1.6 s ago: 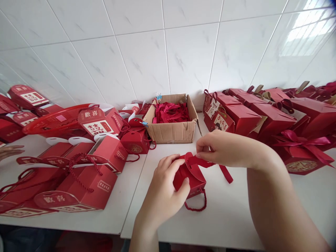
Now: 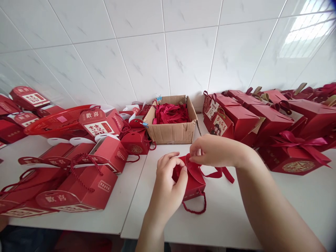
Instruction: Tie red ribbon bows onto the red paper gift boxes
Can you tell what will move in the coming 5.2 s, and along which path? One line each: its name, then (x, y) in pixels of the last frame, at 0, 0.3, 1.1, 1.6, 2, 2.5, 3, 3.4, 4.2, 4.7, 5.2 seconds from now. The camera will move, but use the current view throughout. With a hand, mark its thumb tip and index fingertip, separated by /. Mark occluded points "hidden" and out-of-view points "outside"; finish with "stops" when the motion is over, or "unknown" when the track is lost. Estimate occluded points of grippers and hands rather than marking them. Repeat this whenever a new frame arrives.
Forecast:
red satin ribbon: (206, 172) (193, 168) (202, 156) (206, 169) (188, 177) (188, 180) (188, 181) (177, 169) (157, 170) (150, 172) (156, 173)
left hand: (182, 167)/(185, 170) (176, 162)/(178, 167) (181, 177)/(175, 177) (170, 166)/(165, 167) (163, 165)/(158, 161) (163, 166)/(159, 162) (164, 162)/(163, 172) (136, 161)/(143, 168) (42, 187)/(60, 195) (27, 189)/(29, 190) (13, 197)/(38, 194)
right hand: (194, 160)/(197, 164) (179, 159)/(181, 162) (225, 117)/(227, 132) (196, 131)/(211, 147) (173, 163)/(184, 167) (173, 165)/(185, 166) (173, 167)/(178, 172) (194, 153)/(187, 155) (204, 176)/(197, 169) (201, 163)/(204, 164) (217, 148)/(227, 149)

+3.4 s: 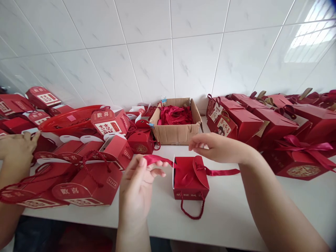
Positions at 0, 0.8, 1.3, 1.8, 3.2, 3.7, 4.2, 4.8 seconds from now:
small red gift box with cord handle: (190, 178) (190, 178) (189, 178) (189, 178) (196, 177) (198, 173) (211, 171) (218, 168)
red satin ribbon: (184, 167) (164, 167) (157, 169) (164, 169) (184, 135) (188, 131) (194, 130) (204, 129)
left hand: (146, 158)/(152, 164) (67, 176)/(83, 183) (54, 177)/(57, 177) (40, 184)/(63, 182) (180, 88)/(181, 78) (189, 90)/(188, 67) (188, 90)/(189, 67) (197, 95)/(199, 69)
right hand: (198, 153)/(192, 154) (208, 176)/(201, 169) (205, 163)/(207, 164) (222, 148)/(231, 150) (224, 110)/(228, 84) (230, 108)/(240, 71) (251, 101)/(264, 68) (266, 100)/(280, 72)

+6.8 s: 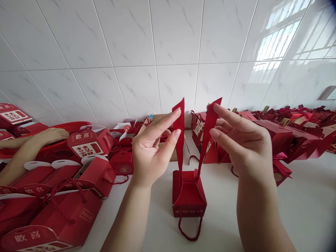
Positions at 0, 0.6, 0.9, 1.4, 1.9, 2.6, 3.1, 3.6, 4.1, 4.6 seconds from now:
red satin ribbon: (180, 158) (179, 158) (177, 158) (177, 159) (184, 147) (193, 140) (194, 136) (190, 141) (184, 149) (181, 145)
left hand: (179, 135)/(179, 112) (177, 131)/(175, 108) (175, 131)/(172, 107) (178, 132)/(176, 111) (188, 137)/(188, 135) (189, 137)/(183, 135) (189, 139)/(188, 140) (192, 143)/(195, 143) (188, 146)/(184, 153) (175, 133)/(186, 148)
right hand: (213, 133)/(217, 106) (208, 131)/(213, 105) (209, 132)/(212, 106) (206, 131)/(207, 109) (199, 130)/(197, 127) (193, 140)/(181, 137) (189, 137)/(181, 131) (198, 131)/(187, 134) (192, 155)/(188, 162) (192, 146)/(183, 150)

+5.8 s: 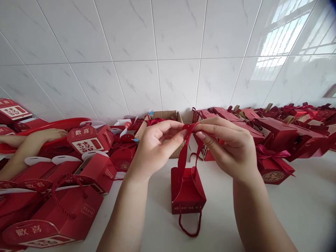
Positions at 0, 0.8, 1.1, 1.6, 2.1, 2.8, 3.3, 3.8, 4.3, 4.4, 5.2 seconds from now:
small red gift box with cord handle: (187, 191) (186, 191) (188, 191) (185, 191) (184, 191) (199, 218) (196, 212) (191, 201) (191, 202) (192, 204) (192, 199)
red satin ribbon: (187, 139) (190, 137) (188, 140) (183, 144) (185, 152) (193, 170) (192, 184) (188, 187) (188, 189) (189, 189) (186, 186)
left hand: (188, 133)/(190, 128) (169, 127)/(171, 132) (163, 125)/(163, 132) (162, 120)/(160, 127) (163, 123)/(156, 131) (156, 133)/(149, 139) (145, 156)/(139, 162) (143, 171)/(141, 177) (149, 179)/(145, 186) (152, 182)/(148, 191) (190, 191)/(188, 180)
right hand: (200, 135)/(188, 133) (209, 129)/(202, 131) (212, 131)/(205, 133) (213, 124)/(206, 139) (212, 125)/(214, 144) (231, 140)/(236, 156) (247, 159)/(252, 175) (253, 172)/(257, 187) (258, 172)/(261, 186) (252, 170)/(255, 184) (201, 192)/(211, 193)

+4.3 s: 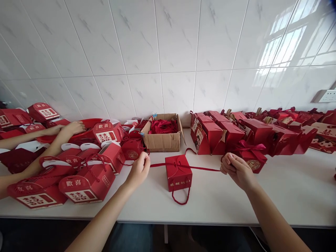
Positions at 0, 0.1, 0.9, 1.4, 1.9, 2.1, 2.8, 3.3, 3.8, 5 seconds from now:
small red gift box with cord handle: (178, 173) (179, 174) (180, 174) (182, 179) stops
red satin ribbon: (177, 165) (178, 165) (177, 165) (182, 166) (178, 163) (178, 164) (179, 167) (175, 165) (179, 161) (172, 161)
left hand: (150, 159)/(147, 163) (152, 161)/(149, 167) (179, 168)/(179, 161) (181, 176)/(181, 168) (179, 159)/(177, 162) (178, 159)/(179, 163) (172, 165)/(167, 171) (171, 162)/(164, 174) (181, 151)/(179, 157) (171, 150)/(166, 160)
right hand: (227, 154)/(230, 164) (223, 152)/(225, 163) (187, 169)/(195, 170) (189, 166)/(182, 164) (182, 167)/(177, 163) (181, 166)/(182, 162) (180, 166)/(181, 172) (179, 163)/(181, 170) (178, 168)/(179, 176) (180, 163)/(174, 165)

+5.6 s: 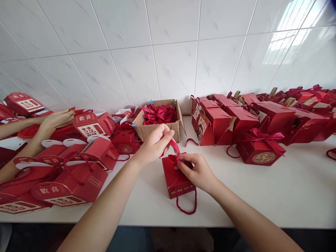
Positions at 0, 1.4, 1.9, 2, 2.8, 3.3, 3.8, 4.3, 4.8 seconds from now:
red satin ribbon: (176, 152) (170, 160) (171, 160) (171, 160) (171, 154) (173, 161) stops
left hand: (174, 130)/(166, 139) (164, 153)/(162, 166) (165, 153)/(163, 165) (168, 156)/(169, 167) (167, 151)/(168, 142) (162, 151)/(165, 159) (163, 149)/(173, 156) (164, 155)/(167, 159) (164, 153)/(172, 163)

